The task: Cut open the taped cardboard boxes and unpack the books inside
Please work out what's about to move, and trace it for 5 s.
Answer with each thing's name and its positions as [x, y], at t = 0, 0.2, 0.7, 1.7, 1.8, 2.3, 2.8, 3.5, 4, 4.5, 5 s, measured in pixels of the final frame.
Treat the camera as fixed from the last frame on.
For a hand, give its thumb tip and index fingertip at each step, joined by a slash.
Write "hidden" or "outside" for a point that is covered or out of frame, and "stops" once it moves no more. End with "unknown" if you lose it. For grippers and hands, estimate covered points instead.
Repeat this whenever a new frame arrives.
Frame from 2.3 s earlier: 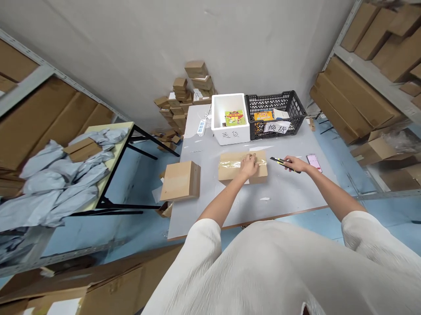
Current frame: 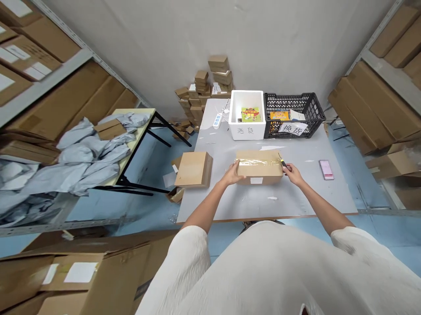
taped cardboard box with white labels: [259, 167] [263, 172] [266, 179] [266, 173] [267, 173] [268, 174] [267, 162] stops
black and yellow utility knife: [285, 165] [292, 165] [297, 165] [292, 170] [293, 168] [296, 163] [288, 151] [260, 158] [259, 159] [262, 158] [274, 159]
left hand: [246, 177]/[239, 159] [250, 177]/[242, 161] [253, 168]/[248, 163] [248, 170]/[247, 174] [248, 168]/[246, 173] [244, 157]/[243, 165] [249, 165]/[243, 154] [250, 164]/[249, 155] [250, 165]/[249, 154] [249, 165]/[248, 155] [247, 166]/[253, 159]
right hand: [281, 166]/[283, 167] [288, 164]/[290, 166] [292, 160]/[294, 164] [288, 167]/[291, 169] [289, 165]/[292, 168] [293, 155]/[295, 162] [287, 151]/[284, 155] [257, 161]/[258, 159] [258, 159]/[259, 160] [261, 159]/[263, 161] [274, 160]/[275, 162]

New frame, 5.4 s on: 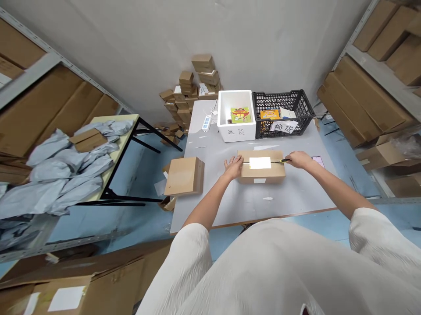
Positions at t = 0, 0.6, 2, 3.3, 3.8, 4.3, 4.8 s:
black and yellow utility knife: [287, 160] [296, 160] [297, 167] [295, 164] [294, 158] [265, 153] [272, 159]
left hand: [240, 169]/[245, 159] [262, 174]/[265, 163] [269, 166]/[270, 159] [268, 162]/[268, 153] [268, 164]/[266, 154] [256, 178]/[254, 165] unknown
right hand: [287, 161]/[287, 162] [296, 163]/[295, 163] [296, 164]/[295, 169] [297, 167]/[293, 162] [295, 161]/[293, 155] [268, 156]/[266, 153] [273, 163]/[272, 159]

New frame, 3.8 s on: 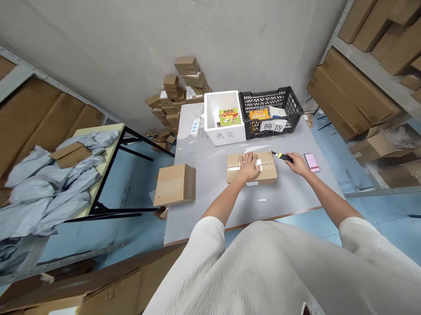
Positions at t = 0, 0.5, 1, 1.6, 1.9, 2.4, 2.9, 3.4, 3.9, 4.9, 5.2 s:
taped cardboard box with white labels: [251, 168] [252, 168] [250, 169] [244, 173] [242, 172] [236, 169] stops
black and yellow utility knife: [285, 157] [254, 155] [261, 162] [259, 167] [253, 153] [259, 157] [262, 174] [267, 163] [263, 161] [266, 168] [266, 168]
left hand: [258, 166]/[257, 156] [247, 181]/[245, 168] unknown
right hand: [286, 161]/[284, 154] [259, 158]/[256, 154] [264, 164]/[263, 160] [257, 168]/[258, 166] [254, 156]/[254, 154] [260, 159]/[261, 157] [260, 171]/[260, 171] [270, 163]/[268, 164] [267, 159]/[264, 161] [269, 169]/[265, 165] [269, 169]/[265, 164]

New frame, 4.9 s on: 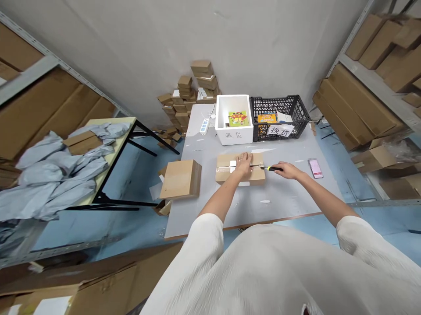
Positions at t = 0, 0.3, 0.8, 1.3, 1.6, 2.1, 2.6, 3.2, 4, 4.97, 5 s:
taped cardboard box with white labels: [240, 169] [240, 169] [240, 169] [240, 169] [240, 169] [240, 169] [240, 169] [245, 171] [246, 167] [251, 177] [250, 177]
black and yellow utility knife: [274, 169] [273, 169] [278, 161] [282, 166] [285, 172] [292, 182] [292, 187] stops
left hand: [250, 168]/[252, 155] [251, 164]/[252, 154] [251, 165]/[251, 155] [251, 168]/[251, 158] [251, 169]/[251, 159] [253, 170]/[252, 160] [251, 169]/[251, 161] [229, 175]/[225, 168] [230, 177]/[228, 172] [228, 181]/[230, 184] [228, 182]/[230, 185]
right hand: [275, 170]/[271, 167] [275, 171]/[271, 166] [279, 166]/[276, 160] [283, 170]/[281, 165] [286, 177]/[286, 173] [292, 187]/[293, 185] [283, 177]/[283, 173] [263, 167]/[261, 159] [260, 156]/[259, 149] [259, 169]/[263, 162] [259, 170]/[263, 162]

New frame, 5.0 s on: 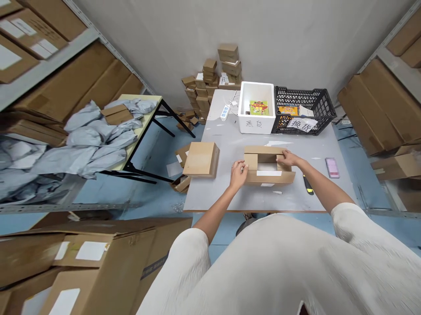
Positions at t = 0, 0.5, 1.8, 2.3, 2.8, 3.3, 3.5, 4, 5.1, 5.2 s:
left hand: [247, 167]/[247, 171] [254, 194]/[260, 180] [248, 183]/[251, 158] stops
right hand: [276, 160]/[280, 154] [275, 164]/[280, 153] [297, 160]/[294, 152] [302, 164]/[302, 157] [265, 173]/[260, 170] [261, 178]/[249, 174] [257, 177]/[248, 174] [255, 176]/[249, 175] [269, 167]/[267, 169] [272, 164]/[269, 165]

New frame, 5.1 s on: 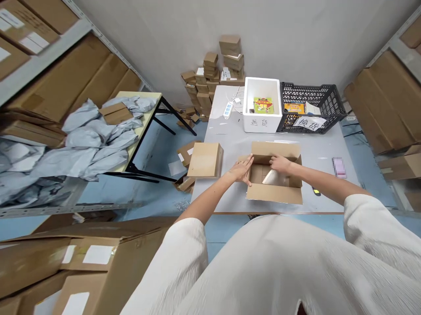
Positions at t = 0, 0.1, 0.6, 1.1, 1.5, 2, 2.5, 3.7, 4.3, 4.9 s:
taped cardboard box with white labels: [275, 172] [274, 172] [273, 174] [271, 173] [269, 172] [269, 171] [273, 168] [254, 141] [252, 138] [252, 138]
white book: [272, 176] [272, 171] [299, 147] [330, 140] [310, 166] [307, 171] stops
right hand: [276, 167]/[274, 170] [279, 164]/[276, 166] [314, 147]/[312, 143] [338, 150]/[338, 147] [312, 167]/[315, 168] [307, 186]/[308, 188] [297, 190]/[292, 171] [274, 156]/[276, 143] [307, 176]/[308, 171] [310, 171]/[311, 166]

